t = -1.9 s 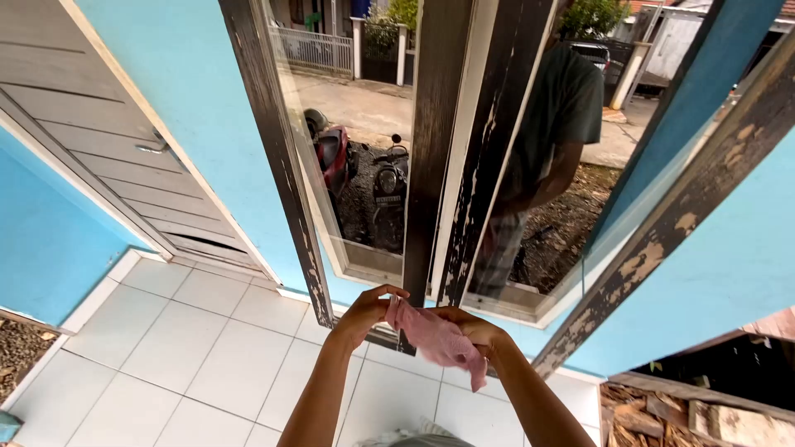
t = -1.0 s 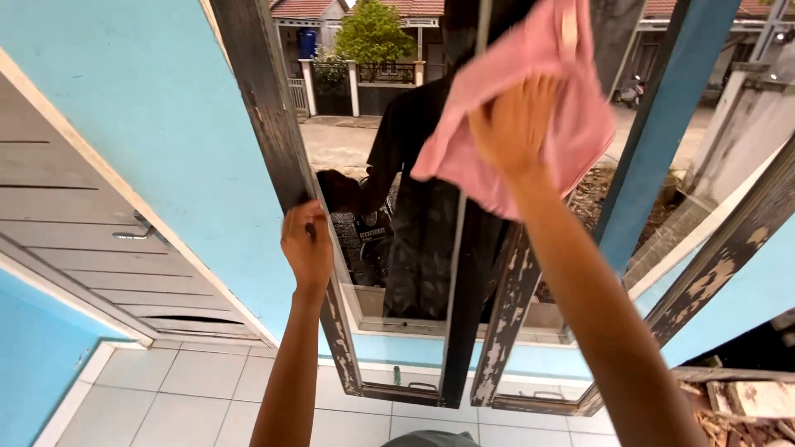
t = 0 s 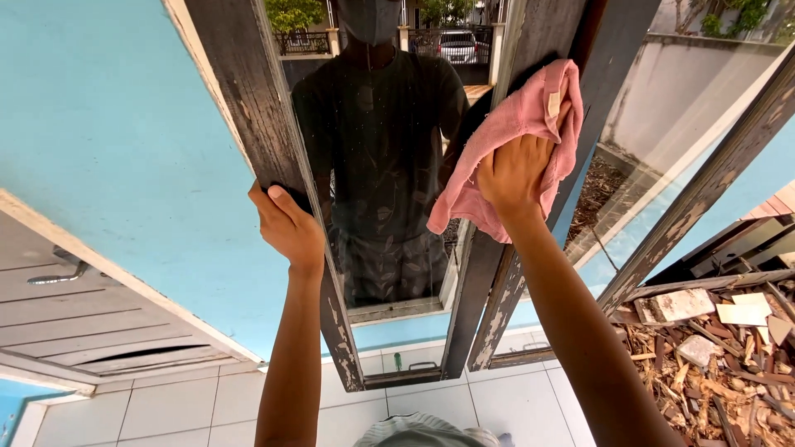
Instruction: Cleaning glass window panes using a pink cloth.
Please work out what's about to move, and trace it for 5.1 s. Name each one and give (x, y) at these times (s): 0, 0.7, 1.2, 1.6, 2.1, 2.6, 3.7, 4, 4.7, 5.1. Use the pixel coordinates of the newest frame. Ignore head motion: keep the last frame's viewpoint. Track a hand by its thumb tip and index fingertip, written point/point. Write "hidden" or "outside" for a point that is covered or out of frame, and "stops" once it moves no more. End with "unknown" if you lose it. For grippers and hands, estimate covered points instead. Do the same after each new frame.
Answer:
pink cloth: (512, 149) (495, 191) (482, 225) (475, 257) (472, 244) (416, 240) (284, 45) (286, 65) (311, 178) (333, 231)
left hand: (271, 188)/(261, 173) (274, 173)/(269, 164) (274, 169)/(270, 160) (272, 164)/(267, 156) (269, 165)/(263, 157) (313, 224)/(305, 217) outside outside/(274, 4) (328, 174)/(316, 162) (343, 224)/(332, 212)
right hand: (487, 134)/(521, 95) (476, 183)/(502, 151) (468, 229)/(486, 203) (459, 254)/(472, 231) (443, 260)/(449, 237) (387, 268)/(381, 239) (512, 140)/(548, 111) (521, 142)/(553, 107) (529, 150)/(560, 117) (526, 149)/(556, 116)

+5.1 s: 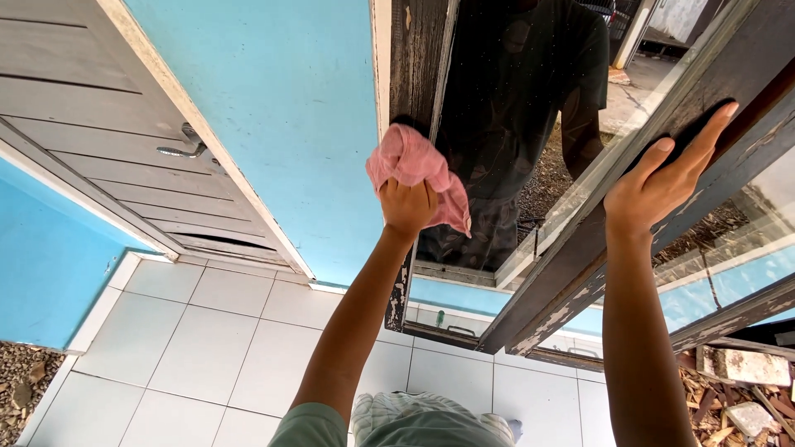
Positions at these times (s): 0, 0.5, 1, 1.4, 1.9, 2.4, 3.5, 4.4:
pink cloth: (416, 176) (415, 224) (408, 229) (406, 162) (403, 68) outside outside outside
left hand: (428, 173)/(421, 157) (422, 217)/(419, 201) (422, 227)/(418, 208) (428, 158)/(418, 130) (434, 66)/(416, 16) outside outside outside
right hand: (668, 144)/(724, 114) (671, 142)/(727, 113) (683, 136)/(738, 110) (660, 151)/(718, 120) (645, 160)/(704, 127) (657, 148)/(707, 124) (732, 22)/outside (723, 14)/outside

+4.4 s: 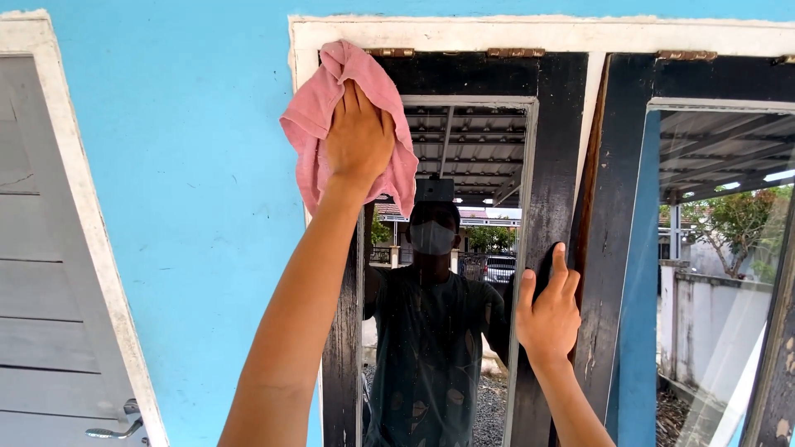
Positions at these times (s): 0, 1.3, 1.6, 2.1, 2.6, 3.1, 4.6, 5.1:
pink cloth: (350, 127) (482, 143) (505, 145) (525, 143) (433, 134) (442, 128) (537, 160) (528, 217)
left hand: (386, 106)/(353, 76) (535, 136)/(519, 93) (560, 136)/(551, 93) (569, 127)/(578, 91) (452, 103)/(451, 76) (479, 100)/(473, 65) (572, 148)/(575, 113) (561, 210)/(563, 178)
right hand: (528, 272)/(562, 246) (528, 273)/(562, 247) (528, 275)/(560, 248) (528, 276)/(561, 251) (527, 275)/(561, 250) (522, 275)/(553, 250) (537, 276)/(569, 258) (557, 310)/(545, 302)

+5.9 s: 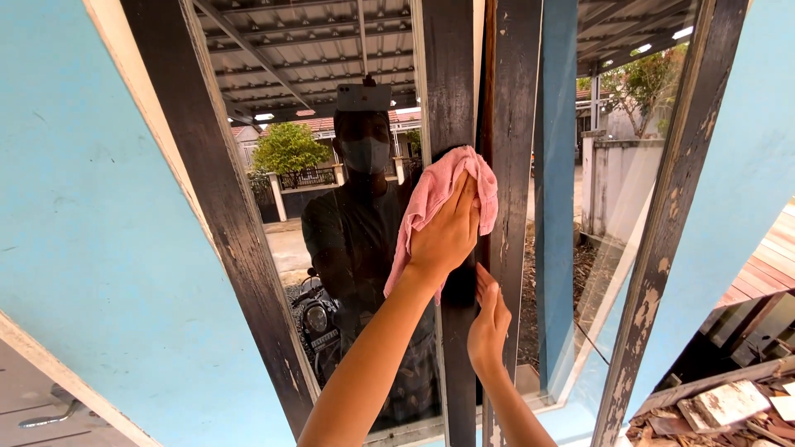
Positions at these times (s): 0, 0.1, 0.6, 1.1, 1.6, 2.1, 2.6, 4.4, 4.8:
pink cloth: (445, 214) (444, 223) (453, 273) (441, 274) (353, 78) (361, 109) (378, 184) (329, 113) (348, 191)
left hand: (474, 204)/(472, 172) (474, 213)/(473, 181) (478, 269)/(478, 243) (465, 266)/(461, 243) (383, 17)/(384, 6) (393, 67)/(391, 33) (410, 169)/(408, 137) (347, 74)/(347, 92) (374, 174)/(360, 140)
right hand: (495, 283)/(481, 267) (495, 295)/(482, 277) (503, 322)/(486, 307) (495, 316)/(486, 293) (446, 238)/(465, 209) (449, 231)/(480, 202) (461, 227)/(468, 224) (465, 218)/(468, 216) (471, 218)/(477, 209)

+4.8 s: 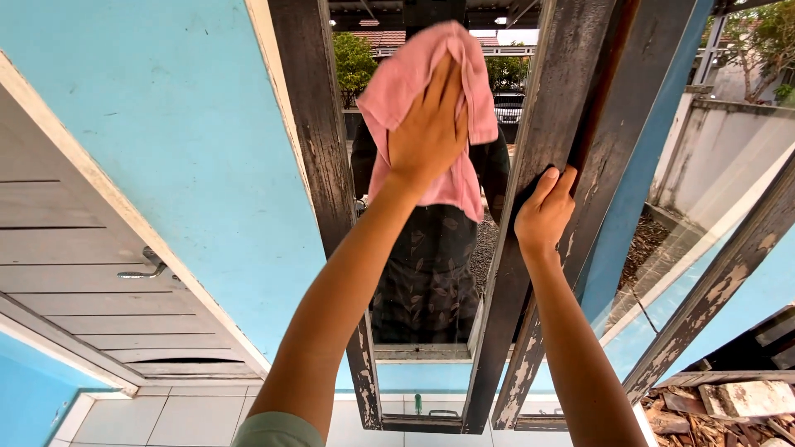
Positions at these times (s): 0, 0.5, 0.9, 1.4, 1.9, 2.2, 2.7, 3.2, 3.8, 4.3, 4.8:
pink cloth: (429, 118) (430, 200) (420, 268) (412, 101) (392, 70) (378, 48) (385, 107) (387, 154) (388, 187) (391, 206) (395, 223)
left hand: (461, 103)/(454, 62) (458, 192)/(454, 161) (445, 256)/(442, 237) (452, 84)/(455, 49) unknown

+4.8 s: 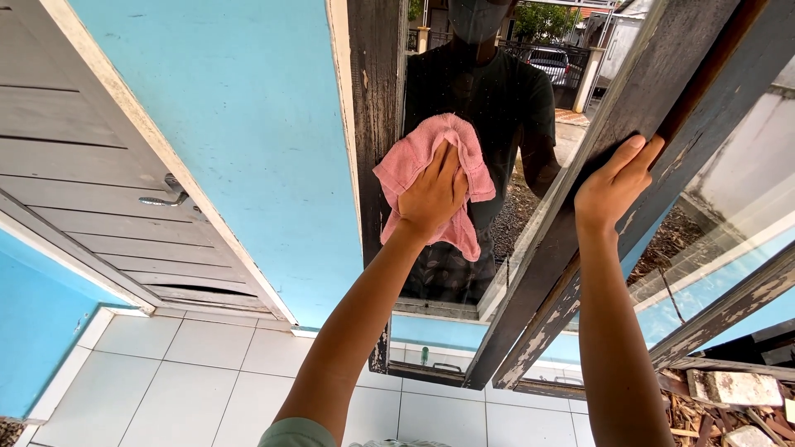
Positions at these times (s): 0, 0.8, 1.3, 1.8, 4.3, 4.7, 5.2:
pink cloth: (435, 184) (427, 211) (449, 44) outside outside outside (493, 74)
left hand: (461, 169)/(453, 142) (451, 200)/(445, 178) (494, 14)/outside outside outside outside (536, 47)/outside
right hand: (639, 138)/(643, 128) (635, 135)/(635, 131) (631, 137)/(636, 131) (628, 140)/(627, 137) (631, 139)/(627, 134) (637, 140)/(628, 137) (638, 143)/(635, 138)

